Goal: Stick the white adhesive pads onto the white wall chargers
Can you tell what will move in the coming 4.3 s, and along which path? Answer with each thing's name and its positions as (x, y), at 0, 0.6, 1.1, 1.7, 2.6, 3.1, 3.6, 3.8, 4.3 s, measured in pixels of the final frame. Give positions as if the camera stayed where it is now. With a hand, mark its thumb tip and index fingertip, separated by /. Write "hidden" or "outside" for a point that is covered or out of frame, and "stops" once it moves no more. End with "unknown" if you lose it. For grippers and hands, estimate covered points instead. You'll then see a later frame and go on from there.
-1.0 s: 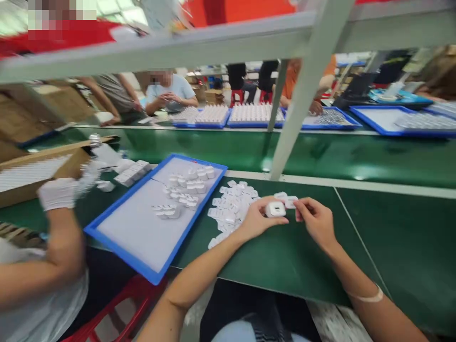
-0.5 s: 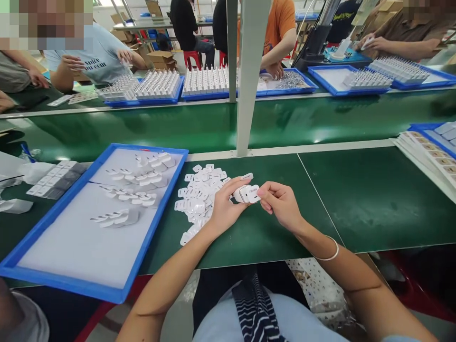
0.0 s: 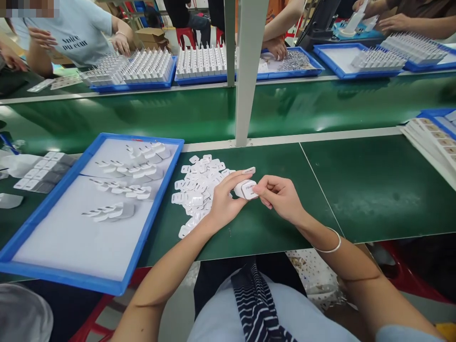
white wall charger: (243, 190) (245, 191) (246, 191) (245, 191) (247, 190) (218, 209) (114, 245) (112, 250) (112, 250)
white adhesive pad: (249, 189) (252, 192) (251, 190) (249, 189) (250, 189) (228, 207) hidden hidden hidden
left hand: (256, 194)/(254, 177) (254, 193)/(258, 178) (261, 197)/(257, 179) (256, 193)/(256, 180) (258, 196)/(258, 183) (231, 224)/(228, 207) (128, 229)/(116, 222) (84, 258)/(94, 249) (205, 225)/(201, 205)
right hand: (251, 189)/(261, 198) (251, 191)/(264, 199) (250, 190)/(266, 198) (248, 191)/(266, 202) (245, 195)/(266, 200) (263, 184)/(264, 191) (275, 164)/(262, 176) (279, 157)/(266, 168) (299, 151)/(285, 155)

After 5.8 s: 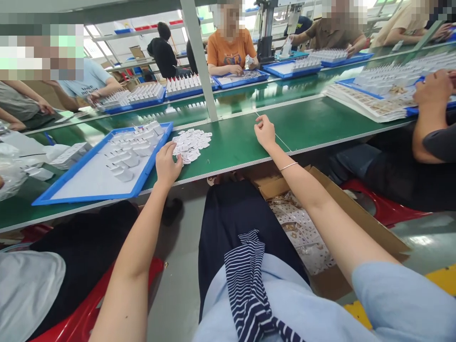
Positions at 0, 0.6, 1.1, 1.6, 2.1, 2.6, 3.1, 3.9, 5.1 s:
white adhesive pad: hidden hidden (211, 127) (213, 139) (213, 140) (213, 140) (214, 140) (201, 132) (205, 140)
left hand: (179, 156)/(178, 144) (206, 143)/(201, 129) (212, 128)/(213, 132) (182, 149)/(177, 149) (183, 156)/(179, 152) (179, 154)/(177, 149) (188, 151)/(186, 148) (204, 135)/(202, 135) (205, 146)/(208, 139)
right hand: (257, 127)/(254, 122) (265, 124)/(265, 120) (208, 126)/(209, 127) (213, 137)/(213, 141) (213, 138)/(215, 143) (212, 138)/(215, 142) (213, 139)/(215, 143) (204, 136)/(206, 139) (209, 141)/(208, 141)

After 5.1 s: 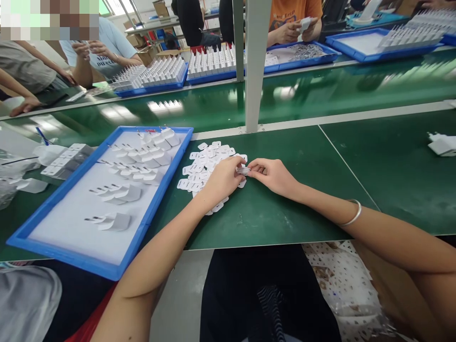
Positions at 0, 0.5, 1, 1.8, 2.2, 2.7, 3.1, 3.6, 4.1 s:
white adhesive pad: (244, 171) (247, 170) (249, 171) (257, 165) stops
white wall charger: (443, 143) (443, 143) (443, 143) (443, 143) (443, 143) (443, 143) (353, 148) (262, 153) (220, 148)
left hand: (240, 175)/(246, 165) (240, 175)/(245, 168) (241, 171)/(248, 171) (248, 171)/(251, 159) (252, 171)/(254, 167) (219, 152)/(222, 147) (218, 145)/(216, 144) (250, 167)/(246, 135) (233, 154)/(233, 134)
right hand: (249, 173)/(247, 172) (251, 174)/(252, 172) (250, 172)/(251, 173) (259, 164)/(264, 165) (259, 168)/(263, 166) (266, 154)/(271, 151) (420, 122)/outside (264, 159)/(265, 139) (244, 161)/(244, 158)

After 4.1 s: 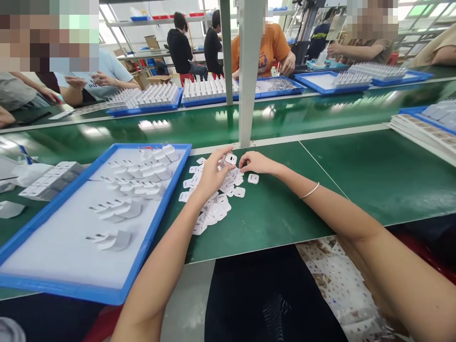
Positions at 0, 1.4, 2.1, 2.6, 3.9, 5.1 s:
white wall charger: (229, 160) (227, 157) (244, 163) (247, 165) (249, 166) (257, 167)
white adhesive pad: (241, 170) (256, 158) (251, 163) (250, 164) (250, 166) (252, 170)
left hand: (234, 166)/(234, 149) (238, 166)/(234, 150) (248, 175)/(248, 156) (250, 176)/(253, 156) (248, 177)/(253, 156) (262, 179)/(260, 163)
right hand: (242, 173)/(242, 170) (260, 157)/(262, 161) (254, 162)/(255, 163) (254, 163)/(256, 165) (253, 164)/(257, 166) (265, 155)/(268, 162)

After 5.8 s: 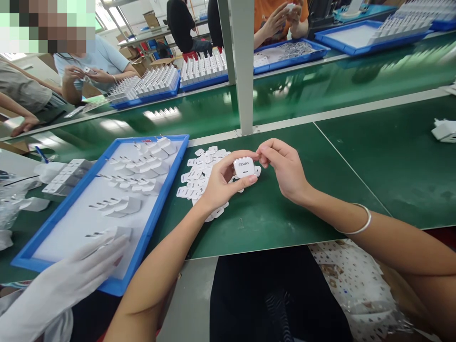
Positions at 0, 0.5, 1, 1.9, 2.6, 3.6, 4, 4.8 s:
white wall charger: (243, 168) (234, 169) (188, 198) (123, 239) stops
white wall charger: (445, 131) (445, 131) hidden hidden hidden (170, 150) (191, 154) (227, 166)
white adhesive pad: hidden hidden hidden hidden hidden hidden (226, 163) (241, 155)
left hand: (260, 180)/(258, 160) (243, 158)/(248, 169) (185, 208)/(191, 188) (201, 214)/(204, 203) (225, 156)/(219, 144) (192, 139)/(180, 132) (209, 143)/(204, 139) (245, 174)/(232, 147)
right hand: (261, 148)/(261, 158) (257, 150)/(257, 160) (255, 157)/(256, 164) (256, 152)/(257, 155) (419, 114)/(451, 100) (225, 185)/(221, 181) (229, 163)/(227, 168) (239, 151)/(244, 154)

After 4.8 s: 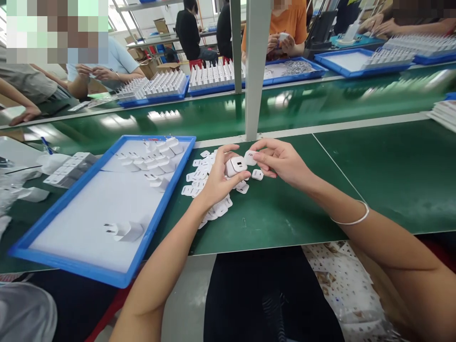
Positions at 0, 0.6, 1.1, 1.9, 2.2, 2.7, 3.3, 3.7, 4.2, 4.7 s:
white wall charger: (236, 166) (242, 172) (240, 172) (240, 173) (240, 173) (240, 174) (241, 175) stops
white adhesive pad: (251, 157) (250, 157) (249, 169) (248, 170) (248, 171) (248, 172) stops
left hand: (252, 174)/(241, 149) (257, 181)/(247, 163) (259, 191)/(247, 163) (259, 190)/(248, 166) (260, 191)/(249, 166) (260, 193)/(249, 168) (261, 193)/(250, 169) (261, 194)/(250, 170) (263, 194)/(251, 170) (265, 197)/(251, 171)
right hand: (250, 152)/(253, 156) (249, 157)/(253, 157) (251, 170)/(250, 166) (250, 171)/(248, 165) (248, 173)/(252, 163) (250, 174)/(250, 167) (251, 178)/(250, 169) (251, 179)/(252, 170) (249, 181)/(255, 171) (251, 183)/(258, 168)

